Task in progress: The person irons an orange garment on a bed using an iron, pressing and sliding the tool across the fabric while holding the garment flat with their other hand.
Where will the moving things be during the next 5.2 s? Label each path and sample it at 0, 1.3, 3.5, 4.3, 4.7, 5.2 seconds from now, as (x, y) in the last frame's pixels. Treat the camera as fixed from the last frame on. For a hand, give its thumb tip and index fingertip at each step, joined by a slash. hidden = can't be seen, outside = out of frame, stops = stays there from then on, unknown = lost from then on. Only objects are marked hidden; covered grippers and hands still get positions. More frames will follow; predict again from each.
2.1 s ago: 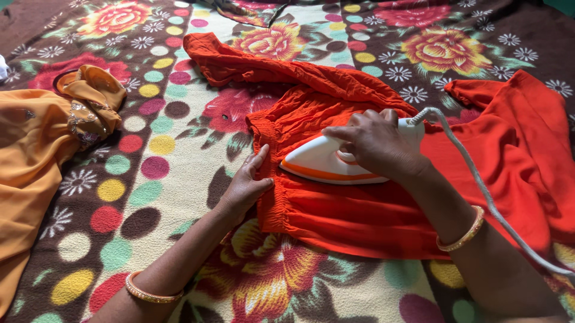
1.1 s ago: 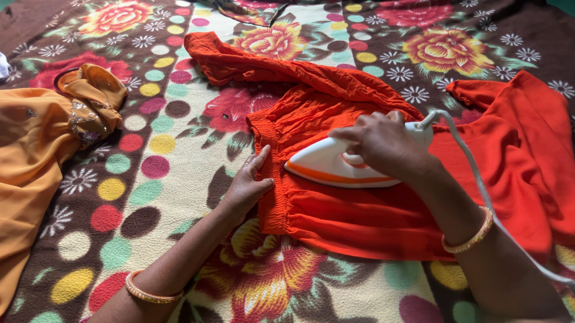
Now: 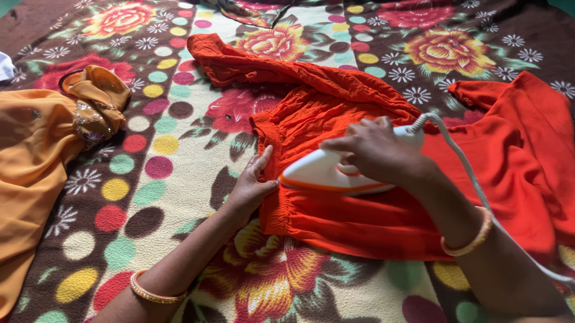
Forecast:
white and orange iron: (343, 170) (463, 146) outside stops
red-orange trousers: (391, 199) (393, 181) (395, 172) (405, 159) (389, 144) (395, 145)
left hand: (278, 186)/(271, 145) (274, 187)/(270, 145) (270, 180)/(274, 151) (312, 135)/(314, 131) (302, 108)/(294, 104) (324, 116)/(338, 72)
right hand: (338, 166)/(320, 149) (464, 137)/(452, 113) outside (489, 124)/(479, 113) (454, 132)/(446, 121) (428, 151)/(422, 129)

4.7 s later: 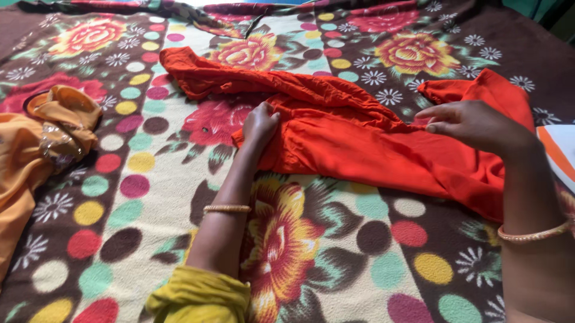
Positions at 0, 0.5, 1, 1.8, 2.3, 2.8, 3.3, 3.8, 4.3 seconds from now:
red-orange trousers: (368, 144) (371, 144) (359, 160) (310, 163) (302, 169) (302, 163) (217, 171) (211, 163) (266, 200)
left hand: (280, 114)/(272, 110) (300, 121)/(310, 76) (207, 156)/(215, 132) (261, 136)/(270, 106) (307, 240)/(320, 242) (317, 221)/(336, 208) (176, 180)/(175, 174) (306, 154)/(296, 148) (305, 166)/(306, 152)
right hand: (427, 128)/(418, 117) (405, 147)/(397, 127) (500, 138)/(519, 129) (533, 49)/(524, 49) (478, 71)/(464, 69) (403, 107)/(392, 107) (427, 95)/(415, 94) (387, 121)/(377, 121) (353, 125)/(347, 129)

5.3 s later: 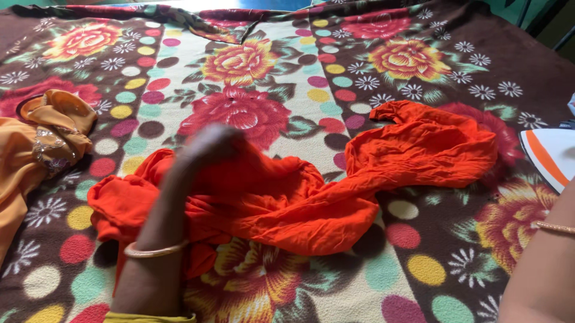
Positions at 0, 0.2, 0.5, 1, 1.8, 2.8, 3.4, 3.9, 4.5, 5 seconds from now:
red-orange trousers: (287, 197) (228, 148) (242, 146) (211, 142) (227, 135) (248, 130) (240, 115) (239, 182) (255, 189) (247, 183)
left hand: (229, 149)/(235, 144) (116, 118)/(117, 117) (152, 104)/(156, 102) (260, 128)/(257, 123) (115, 57)/(110, 46) (78, 59)/(76, 45) (100, 139)/(97, 130) (66, 252)/(77, 238) (282, 158)/(284, 137) (241, 127)/(241, 124)

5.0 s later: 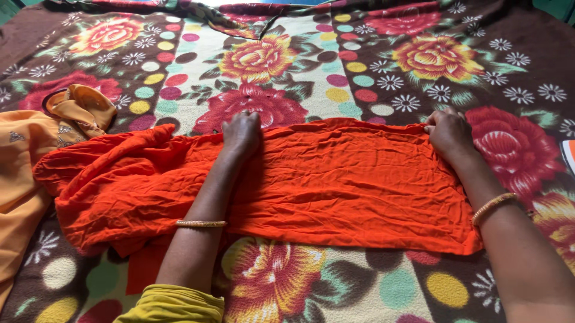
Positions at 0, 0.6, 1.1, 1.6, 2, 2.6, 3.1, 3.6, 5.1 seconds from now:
white and orange iron: (570, 155) (570, 155) (506, 174) (446, 141) (465, 197) (427, 149) (426, 205) (408, 184) (363, 140)
red-orange trousers: (261, 184) (267, 181) (250, 177) (251, 177) (252, 180) (250, 179) (249, 180) (250, 180) (245, 176)
left hand: (256, 127)/(256, 124) (251, 122)/(256, 113) (335, 162)/(326, 138) (331, 163)/(318, 138) (326, 168)/(319, 146) (324, 168)/(322, 149) (325, 169)/(322, 148) (325, 168)/(323, 148) (312, 133)/(314, 133)
right hand: (424, 127)/(429, 124) (549, 144)/(557, 132) (504, 154)/(499, 126) (433, 117)/(438, 90) (452, 175)/(456, 147) (417, 125)/(426, 110) (425, 180)/(443, 162) (408, 161)/(417, 142) (354, 115)/(375, 111)

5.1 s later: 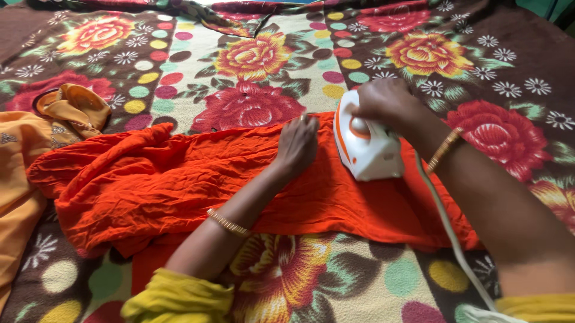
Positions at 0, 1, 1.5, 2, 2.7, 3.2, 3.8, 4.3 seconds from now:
white and orange iron: (366, 136) (354, 175) (386, 137) (415, 174) (431, 194) (399, 210) (422, 226) (387, 230)
left hand: (309, 131)/(311, 130) (303, 155)/(296, 134) (300, 156)/(299, 139) (341, 246)/(332, 223) (323, 228)/(326, 216) (319, 241)/(319, 232) (336, 187)/(342, 177) (330, 167)/(327, 142)
right hand: (351, 112)/(371, 108) (341, 150)/(355, 135) (375, 119)/(367, 97) (405, 161)/(391, 140) (428, 184)/(410, 167) (393, 207)/(362, 190) (427, 225)/(393, 208) (384, 231)/(353, 208)

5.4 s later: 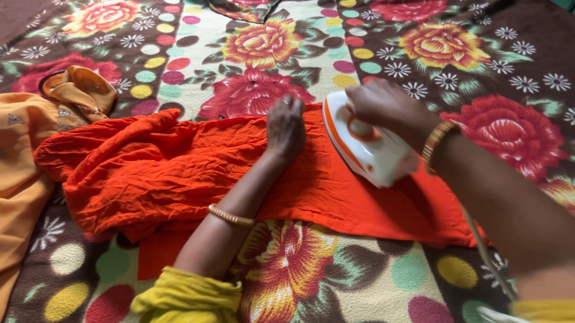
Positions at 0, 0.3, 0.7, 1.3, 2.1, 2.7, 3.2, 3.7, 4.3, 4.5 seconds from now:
white and orange iron: (366, 141) (353, 140) (369, 212) (350, 121) (359, 191) (360, 129) (435, 152) (373, 203) (457, 211) (424, 214)
left hand: (295, 116)/(298, 111) (309, 144)/(302, 125) (309, 145)/(301, 124) (310, 145)/(302, 125) (309, 146)/(301, 125) (309, 146)/(301, 126) (351, 176)/(347, 149) (322, 156)/(318, 132) stops
right hand: (352, 105)/(358, 105) (345, 103)/(357, 101) (348, 175)/(368, 163) (339, 90)/(355, 86) (340, 156)/(358, 146) (344, 100)/(359, 96) (420, 132)/(413, 111) (365, 202)/(340, 177) (452, 205)/(421, 185) (421, 212)/(392, 191)

